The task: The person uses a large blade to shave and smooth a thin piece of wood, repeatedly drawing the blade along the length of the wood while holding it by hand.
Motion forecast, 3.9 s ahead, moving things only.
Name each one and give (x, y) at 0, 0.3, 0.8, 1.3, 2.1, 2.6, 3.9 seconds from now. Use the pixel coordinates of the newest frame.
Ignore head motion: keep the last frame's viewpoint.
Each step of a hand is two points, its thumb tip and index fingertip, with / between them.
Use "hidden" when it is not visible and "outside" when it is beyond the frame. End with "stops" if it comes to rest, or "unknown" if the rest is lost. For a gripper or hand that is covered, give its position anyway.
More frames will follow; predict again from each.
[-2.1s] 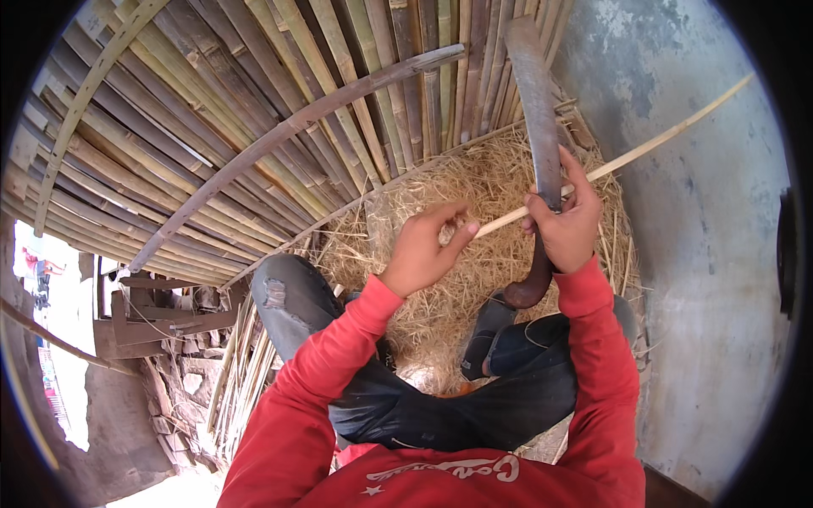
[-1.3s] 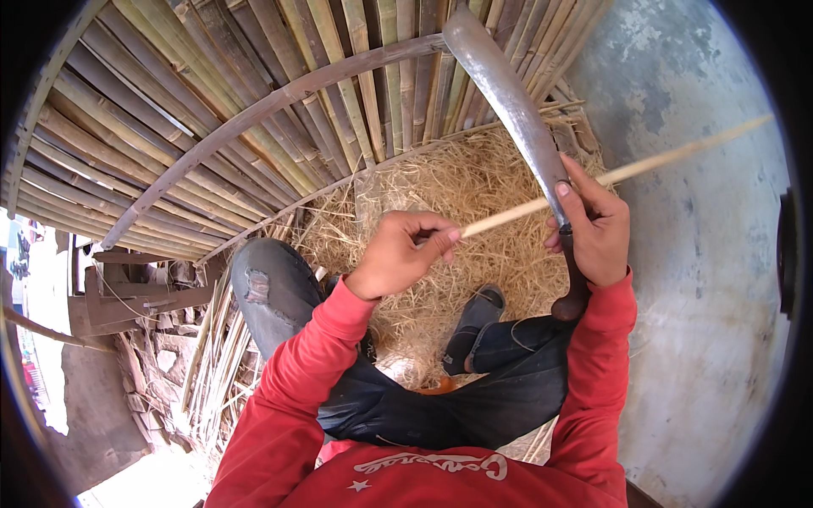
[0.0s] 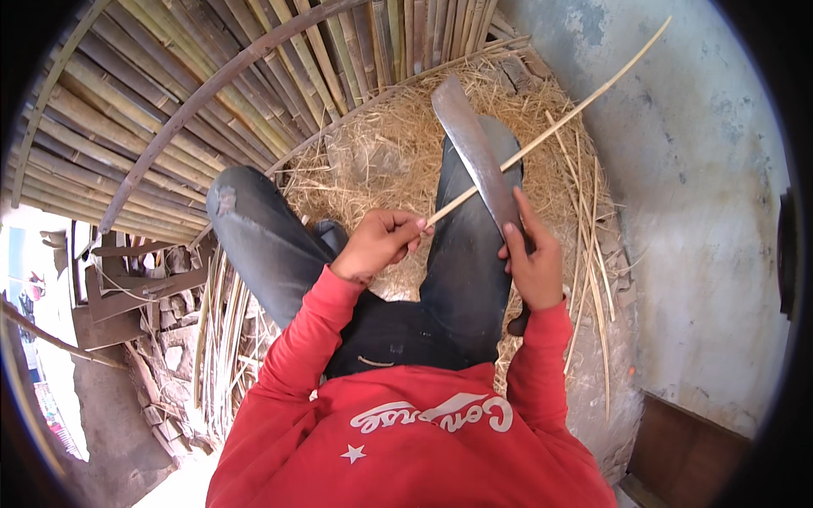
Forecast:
large machete with wooden handle: (497, 197) (540, 183) (503, 203) (482, 222) (506, 193) (544, 165) (482, 225)
thin pale bamboo strip: (546, 133) (561, 138) (561, 130) (537, 138) (540, 125) (539, 131) (530, 127)
left hand: (424, 223)/(430, 235) (431, 218)/(438, 230) (443, 212)/(450, 223) (439, 216)/(450, 227) (434, 216)/(450, 229) (438, 215)/(453, 226) (444, 208)/(460, 221)
right hand: (508, 227)/(516, 192) (538, 199)/(548, 174) (520, 219)/(531, 186) (494, 240)/(494, 209) (513, 212)/(516, 181) (543, 179)/(553, 154) (492, 249)/(495, 218)

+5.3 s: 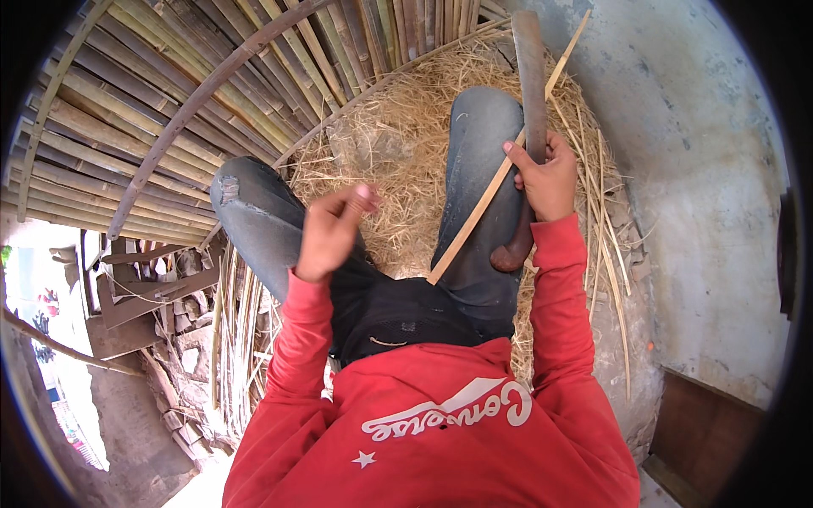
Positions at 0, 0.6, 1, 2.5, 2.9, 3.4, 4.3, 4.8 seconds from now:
large machete with wooden handle: (536, 140) (538, 141) (539, 140) (591, 162) (580, 172) (588, 183) (475, 165) (501, 139)
thin pale bamboo strip: (517, 145) (523, 133) (523, 141) (517, 199) (538, 98) (425, 83) (439, 179) (438, 199)
left hand: (361, 190)/(368, 186) (423, 207)/(410, 173) unknown
right hand: (506, 144)/(524, 143) (509, 147)/(526, 146) (510, 147)/(527, 146) (506, 211)/(547, 186) (528, 192)/(556, 186) (574, 197)/(583, 175) (487, 198)/(491, 159) (511, 170)/(516, 137)

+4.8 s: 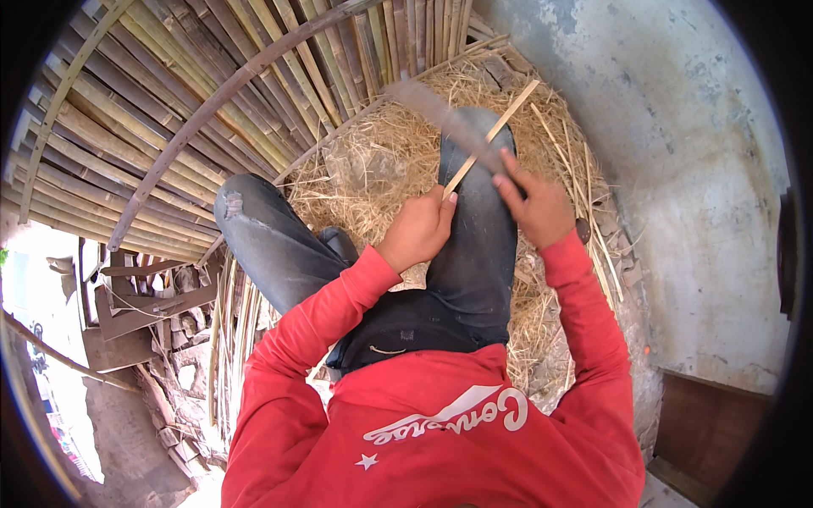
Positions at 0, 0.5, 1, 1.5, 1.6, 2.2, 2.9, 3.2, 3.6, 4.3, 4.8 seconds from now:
large machete with wooden handle: (488, 155) (508, 120) (466, 158) (526, 94) (499, 116) (462, 176) (502, 135) (467, 180) (466, 175) (480, 154) (465, 178)
thin pale bamboo strip: (431, 213) (428, 210) (427, 210) (413, 223) (418, 215) (422, 220) (406, 234) (418, 231) (417, 229) (403, 235) (402, 239)
left hand: (451, 196)/(441, 210) (452, 192)/(445, 209) (450, 176)/(455, 204) (441, 184)/(444, 210) (442, 185)/(445, 211) (446, 194)/(448, 216) (432, 210)/(434, 228) (439, 210)/(443, 229) (439, 204)/(446, 228) (427, 214)/(432, 238) (422, 224)/(424, 245)
right hand: (498, 183)/(502, 152) (514, 153)/(516, 128) (482, 183)/(478, 153) (532, 118)/(536, 101) (514, 144)/(515, 119) (489, 192)/(487, 161) (512, 164)/(516, 141) (488, 203)/(486, 171) (486, 201)/(481, 167) (498, 185)/(497, 154) (496, 193)/(492, 162)

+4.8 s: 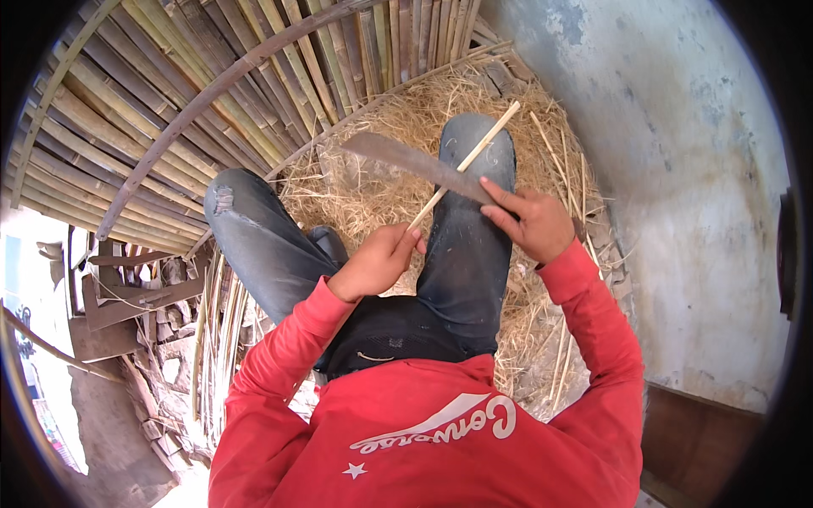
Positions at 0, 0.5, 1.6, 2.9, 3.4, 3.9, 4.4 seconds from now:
large machete with wooden handle: (465, 185) (500, 132) (555, 103) (455, 214) (481, 180) (489, 148) (504, 133)
thin pale bamboo strip: (396, 244) (399, 246) (374, 256) (404, 239) (412, 243) stops
left hand: (418, 231)/(419, 251) (419, 229)/(419, 250) (394, 243)/(393, 266) (423, 220)/(409, 255) (428, 223)/(418, 259) (425, 220)/(410, 256) (426, 224)/(410, 261)
right hand: (495, 203)/(493, 172) (506, 169)/(508, 140) (554, 129)/(560, 113) (483, 254)/(514, 247) (499, 221)/(518, 222) (514, 188)/(535, 198) (521, 179)/(541, 188)

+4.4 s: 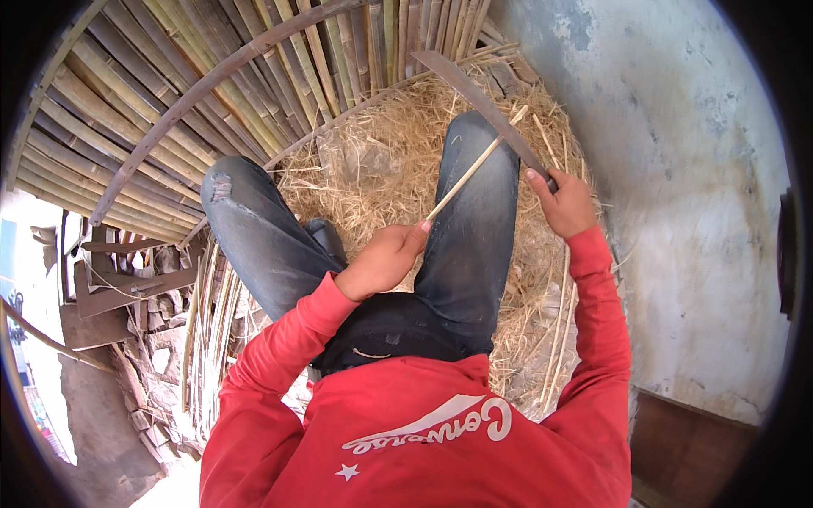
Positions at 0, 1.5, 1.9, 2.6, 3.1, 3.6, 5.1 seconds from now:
large machete with wooden handle: (507, 132) (467, 170) (456, 183) (529, 127) (524, 134) (481, 167) (461, 179)
thin pale bamboo strip: (406, 243) (393, 235) (393, 235) (380, 247) (389, 245) (399, 237) (398, 225)
left hand: (425, 221)/(408, 257) (413, 217)/(399, 250) (410, 219)/(397, 251) (400, 230)/(384, 259) (410, 228)/(393, 254) (415, 225)/(397, 252) (406, 210)/(394, 244)
right hand: (522, 179)/(541, 189) (498, 202)/(524, 202) (498, 207)/(522, 202) (527, 175)/(544, 187) (527, 179)/(539, 192) (508, 201)/(526, 204) (493, 207)/(518, 209)

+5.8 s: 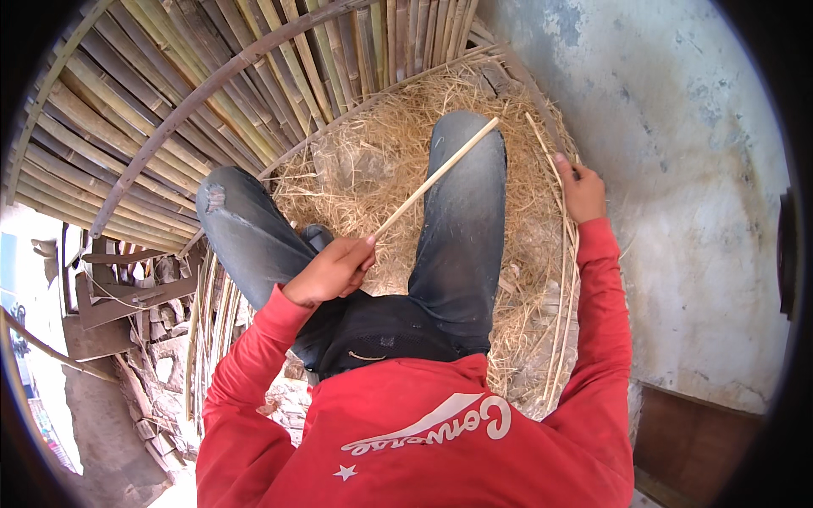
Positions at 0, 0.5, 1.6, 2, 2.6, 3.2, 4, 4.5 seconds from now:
large machete with wooden handle: (549, 121) (530, 108) (518, 120) (527, 137) (522, 150) (516, 154) (521, 149) (526, 154)
thin pale bamboo strip: (368, 243) (380, 237) (372, 240) (363, 222) (380, 206) (386, 208) (399, 202) (404, 199)
left hand: (372, 235)/(361, 269) (391, 234)/(376, 258) (339, 274)/(341, 256) (340, 252)/(339, 241) (348, 235)/(348, 225) (363, 229)/(362, 222) (389, 217)/(387, 208) (402, 206)/(398, 203)
right hand: (551, 161)/(560, 173) (494, 134)/(518, 153) (481, 150)/(512, 160) (529, 169)/(520, 180) (527, 178)/(515, 191) (523, 181)/(512, 197) (524, 176)/(516, 191) (529, 182)/(516, 194)

